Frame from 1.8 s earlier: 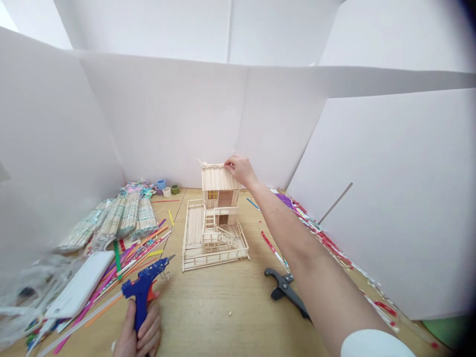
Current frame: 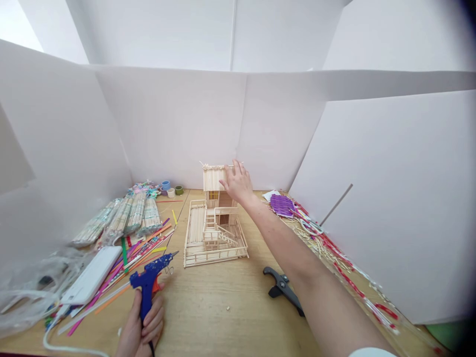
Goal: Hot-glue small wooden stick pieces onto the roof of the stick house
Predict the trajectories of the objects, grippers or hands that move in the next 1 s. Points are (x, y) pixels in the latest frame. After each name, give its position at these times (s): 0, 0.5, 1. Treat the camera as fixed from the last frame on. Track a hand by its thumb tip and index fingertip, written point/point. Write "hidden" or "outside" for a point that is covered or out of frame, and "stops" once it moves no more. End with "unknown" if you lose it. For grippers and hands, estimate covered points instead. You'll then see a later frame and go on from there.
blue hot glue gun: (148, 278) (152, 277) (271, 316)
left hand: (145, 290)/(150, 308) (148, 295)/(154, 321) (270, 349)/(249, 303)
right hand: (220, 180)/(225, 166) (238, 223)/(237, 210) (266, 352)/(254, 299)

